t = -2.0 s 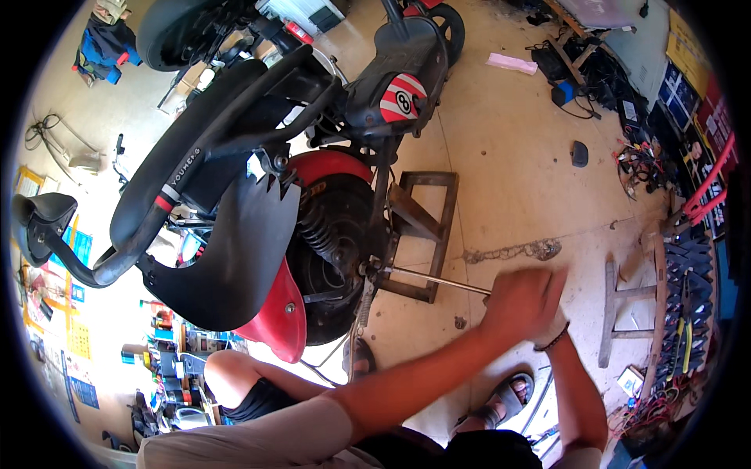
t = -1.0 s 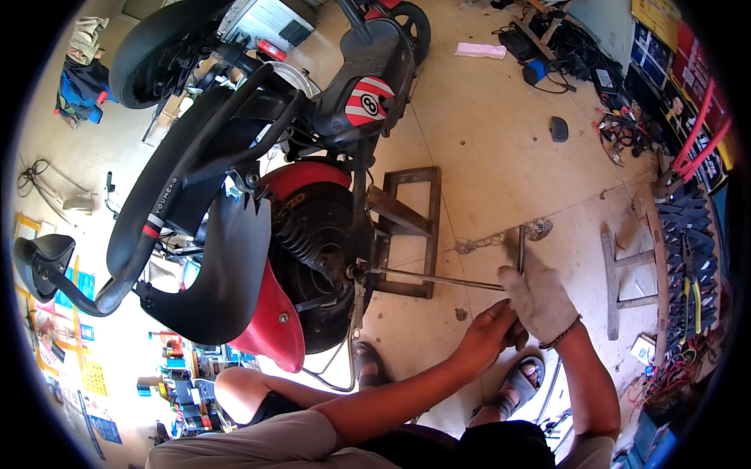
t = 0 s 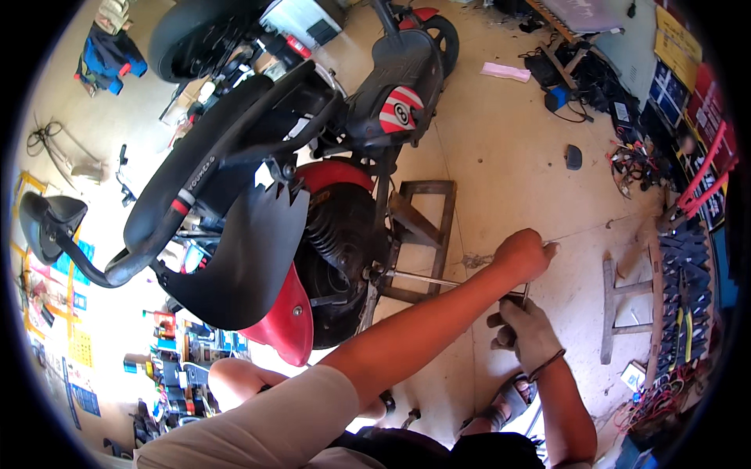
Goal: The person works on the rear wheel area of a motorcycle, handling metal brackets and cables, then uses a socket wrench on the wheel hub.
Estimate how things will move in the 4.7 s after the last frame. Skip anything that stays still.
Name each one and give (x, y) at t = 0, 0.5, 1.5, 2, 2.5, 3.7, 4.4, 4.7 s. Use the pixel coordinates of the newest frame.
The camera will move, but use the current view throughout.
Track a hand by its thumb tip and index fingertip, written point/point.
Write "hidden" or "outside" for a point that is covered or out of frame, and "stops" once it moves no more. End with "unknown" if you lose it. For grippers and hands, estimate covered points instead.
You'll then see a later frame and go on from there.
T-handle socket wrench: (452, 283) (473, 286) (455, 284) (459, 284) (464, 287) (471, 280) (547, 323) (552, 333)
left hand: (554, 248)/(533, 258) (517, 328)/(524, 351) (550, 266)/(540, 261) (503, 311)/(501, 310) (524, 315)/(535, 309) (529, 287)/(527, 314) (497, 374)/(496, 373) (462, 380)/(462, 379)
right hand: (506, 300)/(497, 306) (536, 294)/(543, 267) (508, 286)/(510, 270) (518, 262)/(505, 263) (524, 248)/(510, 248) (516, 234)/(525, 239) (575, 326)/(562, 327) (581, 351)/(586, 347)

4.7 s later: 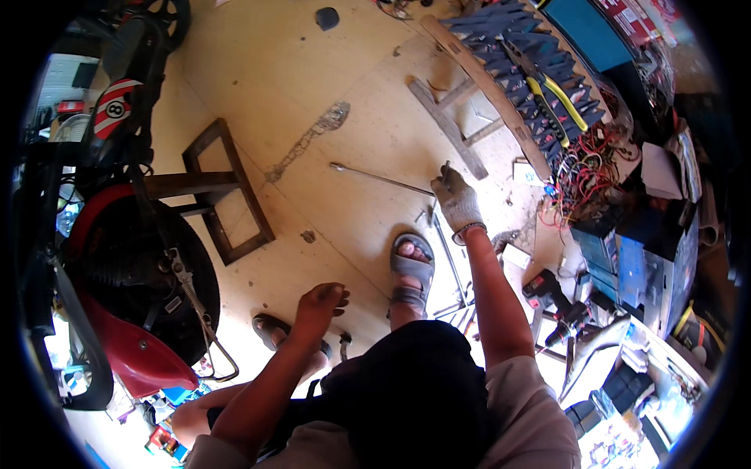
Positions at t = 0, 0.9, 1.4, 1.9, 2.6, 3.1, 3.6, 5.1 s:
small metal spanner: hidden hidden hidden hidden (255, 236) (219, 234) (209, 240) (239, 280)
left hand: (339, 289)/(344, 286) (331, 327)/(333, 318) (263, 403)/(251, 384) unknown
right hand: (443, 182)/(448, 174) (457, 305)/(463, 307) (492, 271)/(495, 274) unknown

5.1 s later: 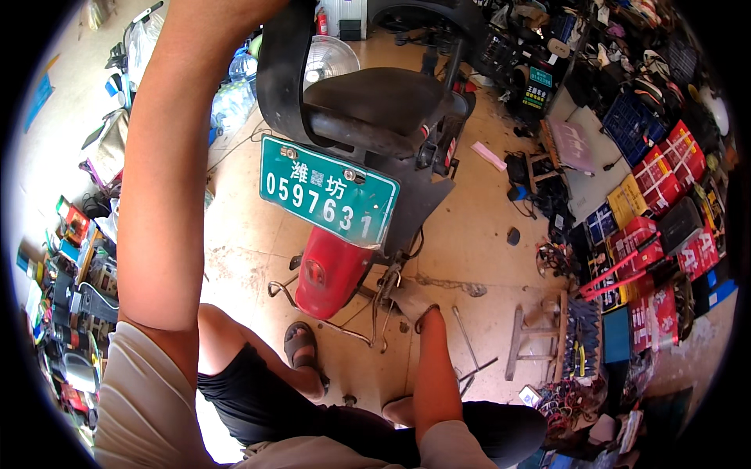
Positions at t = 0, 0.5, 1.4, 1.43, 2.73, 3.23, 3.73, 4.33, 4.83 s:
small metal spanner: (388, 305) (398, 283) (394, 271) (390, 269) (398, 314) (386, 316) (396, 288) (396, 295) (389, 322)
right hand: (390, 291)/(391, 292) (400, 275)/(403, 271) (402, 277)/(406, 269) (402, 275)/(405, 267) (399, 290)/(399, 290) (395, 290)/(394, 288) (398, 280)/(402, 272) (399, 284)/(401, 280) (397, 293)/(395, 287)

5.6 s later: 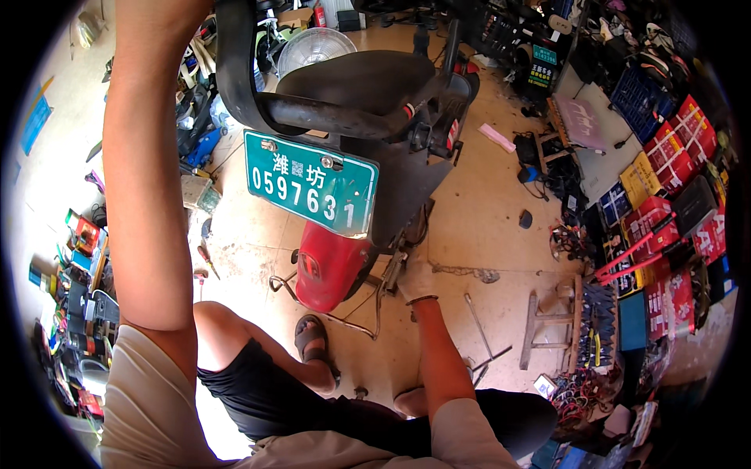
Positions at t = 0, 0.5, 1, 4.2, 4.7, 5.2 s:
small metal spanner: (399, 265) (401, 296) (397, 266) (399, 265) (396, 302) (395, 294)
right hand: (403, 263)/(407, 255) (403, 272)/(405, 268) (404, 263)/(409, 256) (403, 266)/(404, 262) (397, 278)/(398, 275) (398, 271)/(400, 265)

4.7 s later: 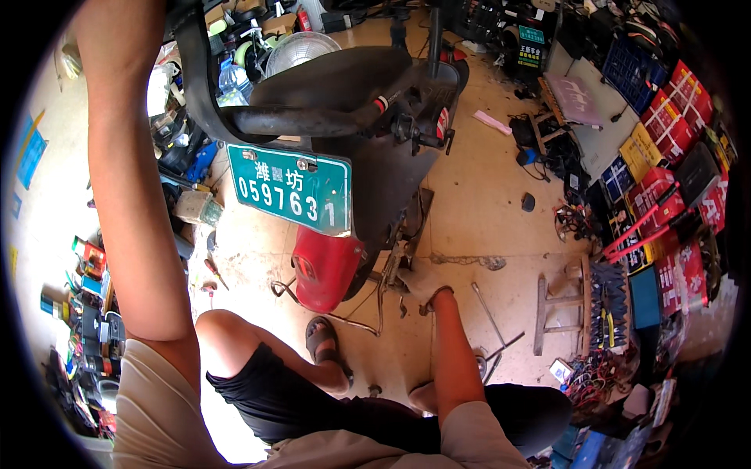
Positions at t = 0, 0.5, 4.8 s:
right hand: (399, 273)/(400, 271) (400, 266)/(401, 260) (390, 285)/(396, 290)

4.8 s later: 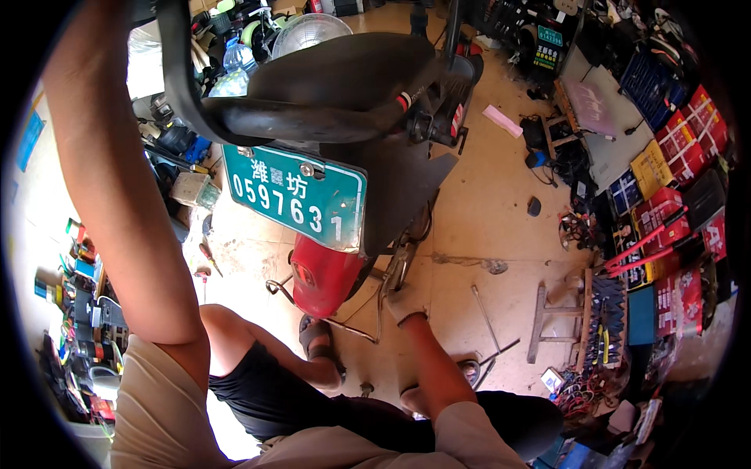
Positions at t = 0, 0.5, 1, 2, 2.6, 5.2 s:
small metal spanner: (385, 295) (388, 305) (403, 307) (399, 316) (391, 316) (389, 273)
right hand: (388, 282)/(394, 288) (387, 290)/(394, 285) (401, 293)/(401, 294) (386, 312)/(385, 317) (391, 301)/(385, 310) (395, 265)/(397, 258)

